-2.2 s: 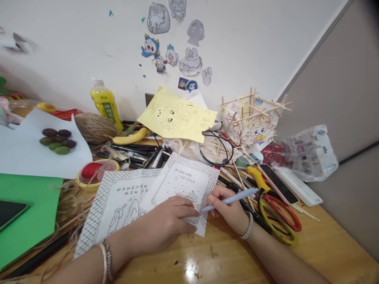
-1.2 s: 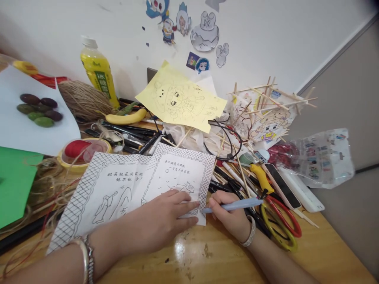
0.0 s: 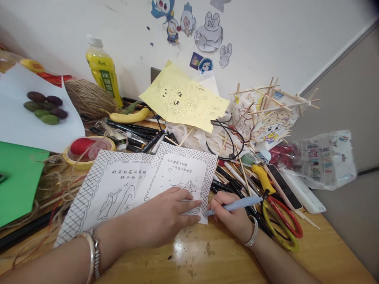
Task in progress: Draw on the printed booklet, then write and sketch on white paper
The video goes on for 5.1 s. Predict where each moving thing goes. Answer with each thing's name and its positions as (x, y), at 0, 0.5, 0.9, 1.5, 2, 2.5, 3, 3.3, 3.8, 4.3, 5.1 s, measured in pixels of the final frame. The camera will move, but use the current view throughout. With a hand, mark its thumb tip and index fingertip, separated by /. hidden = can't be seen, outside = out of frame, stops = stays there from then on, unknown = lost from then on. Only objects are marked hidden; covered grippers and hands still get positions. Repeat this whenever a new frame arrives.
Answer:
light blue pen: (235, 205) (232, 204) (234, 207) (233, 207) (232, 206) (237, 208) (235, 213) (235, 213) (240, 210) stops

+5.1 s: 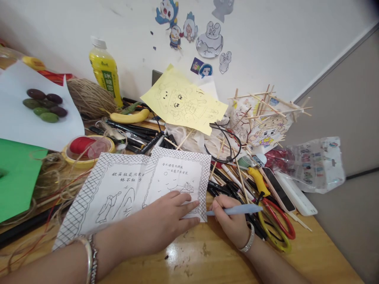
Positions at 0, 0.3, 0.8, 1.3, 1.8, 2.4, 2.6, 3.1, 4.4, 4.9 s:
left hand: (187, 225)/(200, 220) (188, 225)/(199, 221) (187, 225)/(199, 222) (187, 225)/(199, 221) (189, 226)/(198, 224) (188, 226)/(198, 225) (187, 227)/(198, 225) (188, 227)/(198, 225) (188, 226)/(197, 226) (187, 227)/(188, 231)
right hand: (214, 200)/(214, 218) (215, 202)/(213, 219) (217, 199)/(216, 217) (218, 198)/(223, 217) (217, 199)/(220, 205) (207, 202)/(215, 218) (207, 202)/(216, 219) (207, 201)/(213, 217) (205, 203)/(213, 219) (204, 205)/(210, 220)

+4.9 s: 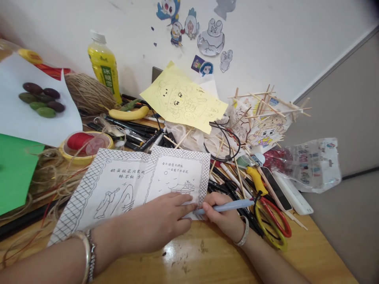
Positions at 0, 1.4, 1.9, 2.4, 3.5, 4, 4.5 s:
light blue pen: (225, 207) (237, 202) (225, 213) (233, 212) (230, 213) (228, 214) (231, 211)
left hand: (185, 225)/(186, 228) (185, 225)/(196, 223) (186, 227)/(199, 225) (187, 226)/(197, 223) (186, 227)/(194, 224) stops
right hand: (203, 203)/(208, 218) (215, 192)/(214, 208) (203, 204)/(211, 221) (210, 200)/(209, 217) (209, 204)/(207, 219) (208, 204)/(208, 219) (210, 202)/(211, 219)

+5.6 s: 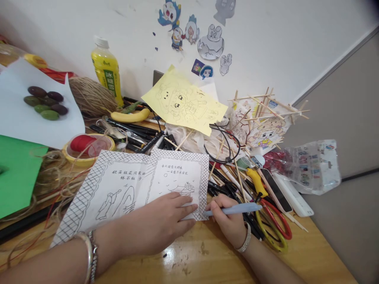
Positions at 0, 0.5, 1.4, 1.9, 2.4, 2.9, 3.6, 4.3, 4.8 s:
light blue pen: (233, 210) (234, 210) (232, 209) (232, 205) (239, 208) (235, 203) (228, 207) (227, 209) (225, 210)
small white sheet with house drawing and crosshatched border: (177, 185) (177, 185) (177, 185) (180, 186) (185, 187) stops
left hand: (187, 227)/(194, 225) (187, 226)/(193, 225) (187, 226)/(194, 225) (175, 215)/(199, 210) (183, 224)/(194, 226) (182, 226)/(197, 228) (183, 225)/(193, 233) stops
right hand: (211, 201)/(211, 216) (212, 200)/(211, 217) (208, 201)/(212, 219) (215, 189)/(209, 187) (216, 199)/(214, 202) (211, 195)/(214, 210) (206, 203)/(209, 218) (204, 203)/(207, 217) (202, 204)/(208, 219)

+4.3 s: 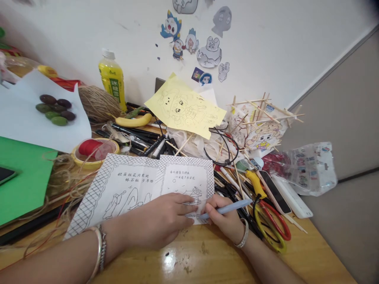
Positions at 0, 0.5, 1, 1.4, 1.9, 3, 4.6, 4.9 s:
left hand: (184, 225)/(195, 232) (183, 224)/(193, 230) (183, 225)/(193, 231) (185, 224)/(187, 232) (185, 224)/(186, 232) (185, 225)/(186, 231) (184, 224)/(193, 229) (185, 226)/(192, 229)

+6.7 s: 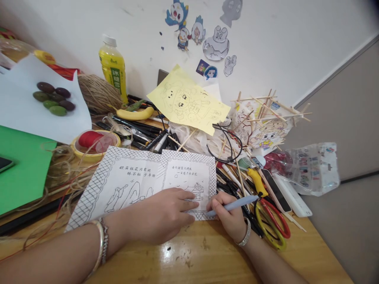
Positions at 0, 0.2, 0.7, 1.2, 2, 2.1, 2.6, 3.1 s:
light blue pen: (233, 205) (232, 207) (232, 206) (233, 206) (236, 207) (244, 202) (233, 201) (244, 207)
small white sheet with house drawing and crosshatched border: (188, 185) (188, 185) (188, 185) (188, 185) (188, 185) (188, 185) (187, 188) (191, 203)
left hand: (188, 223)/(194, 225) (188, 223)/(194, 224) (188, 222)/(194, 225) (188, 222)/(195, 226) (187, 223)/(194, 227) (186, 218)/(199, 221) (171, 174)/(176, 154) (174, 168)/(175, 149)
right hand: (212, 200)/(211, 214) (211, 202)/(216, 216) (212, 202)/(216, 216) (212, 201)/(216, 216) (214, 199)/(216, 214) (225, 190)/(224, 202) (220, 182)/(216, 179) (220, 193)/(219, 190)

